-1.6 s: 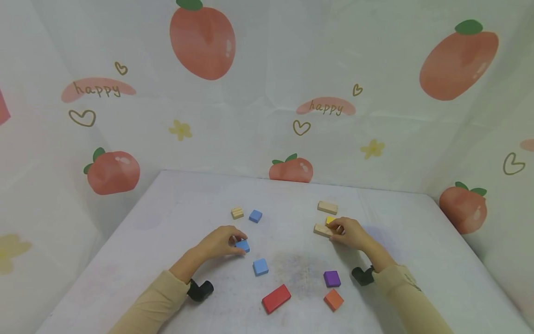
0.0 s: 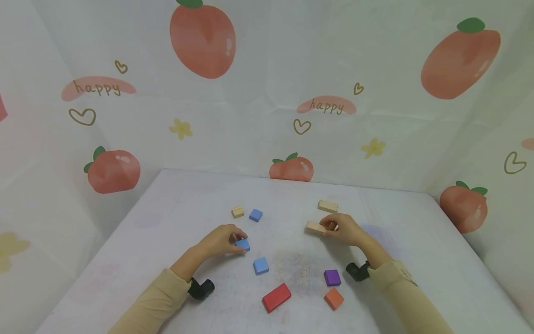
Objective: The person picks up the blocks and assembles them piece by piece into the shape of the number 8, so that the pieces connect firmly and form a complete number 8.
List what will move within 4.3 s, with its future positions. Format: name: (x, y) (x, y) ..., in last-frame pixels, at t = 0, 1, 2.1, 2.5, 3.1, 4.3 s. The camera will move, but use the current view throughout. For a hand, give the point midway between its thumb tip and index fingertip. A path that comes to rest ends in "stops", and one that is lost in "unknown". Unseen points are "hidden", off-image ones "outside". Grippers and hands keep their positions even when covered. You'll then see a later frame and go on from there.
long natural wood block: (318, 228) (299, 228) (291, 241) stops
blue square block: (243, 245) (243, 245) (242, 245) (243, 246) (242, 246) (251, 238)
left hand: (243, 248) (243, 248) (243, 248) (243, 248) (243, 248) (251, 240)
right hand: (321, 231) (300, 231) (292, 243) (292, 244) (296, 243) (297, 243)

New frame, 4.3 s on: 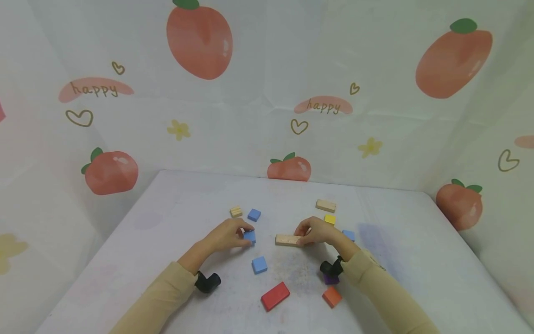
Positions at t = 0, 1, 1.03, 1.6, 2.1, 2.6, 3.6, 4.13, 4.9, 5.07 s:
blue square block: (249, 238) (265, 231) (266, 231) (270, 230) stops
left hand: (249, 239) (265, 233) (265, 233) (270, 232) (271, 231) (271, 231) (271, 231) (268, 229) (252, 216) (252, 216)

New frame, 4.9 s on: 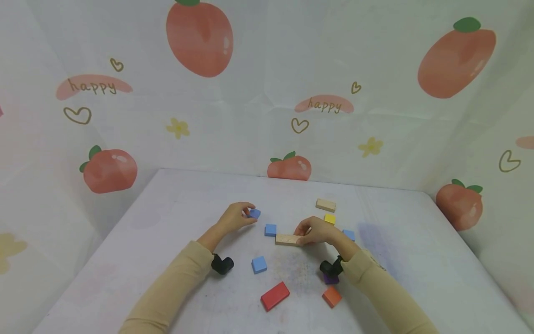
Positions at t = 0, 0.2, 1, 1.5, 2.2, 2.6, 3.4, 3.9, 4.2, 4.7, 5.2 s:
blue square block: (254, 213) (254, 213) (254, 213) (253, 213) (251, 219) (253, 223) (261, 238) (266, 245) stops
left hand: (252, 216) (252, 216) (251, 217) (250, 217) (247, 221) (248, 226) (256, 240) (262, 248) stops

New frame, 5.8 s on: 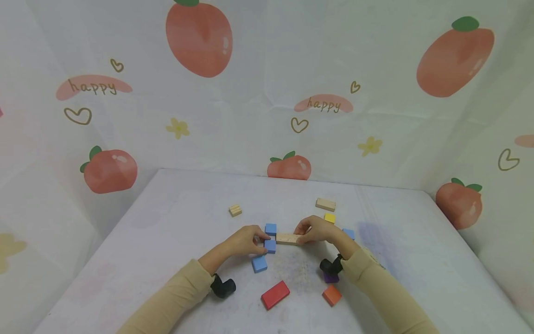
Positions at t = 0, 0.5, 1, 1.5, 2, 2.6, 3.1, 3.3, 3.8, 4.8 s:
blue square block: (348, 234) (348, 234) (348, 234) (348, 234) (348, 234) (348, 234) (348, 235) (348, 235) (347, 235) (336, 232)
right hand: (295, 241) (295, 240) (297, 239) (312, 233) (333, 230) (352, 235) (350, 238) (350, 239) (349, 239) (338, 235)

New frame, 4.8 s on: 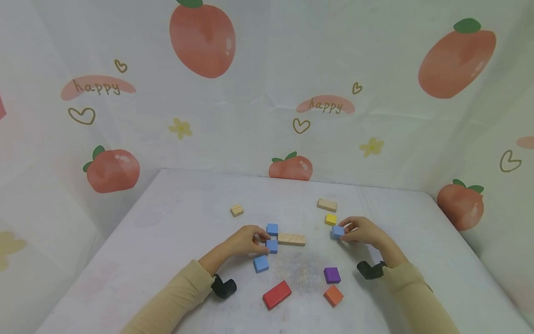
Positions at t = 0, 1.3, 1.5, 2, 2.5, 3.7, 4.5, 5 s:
blue square block: (338, 232) (319, 230) (317, 230) (312, 230) stops
right hand: (339, 236) (320, 234) (318, 234) (313, 233) (311, 234) stops

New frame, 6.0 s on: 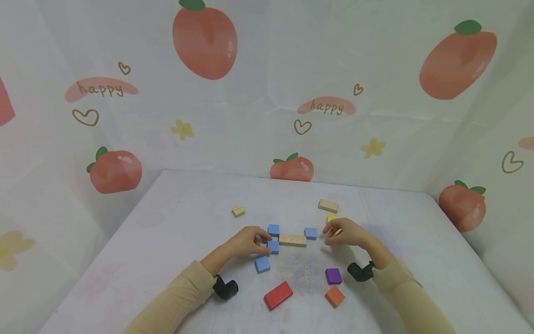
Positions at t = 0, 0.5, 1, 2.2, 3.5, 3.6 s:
purple square block: (334, 276) (334, 276) (334, 276) (333, 276) (324, 260) (323, 258)
right hand: (323, 242) (333, 254) (338, 269) (337, 280) (326, 264) (325, 263)

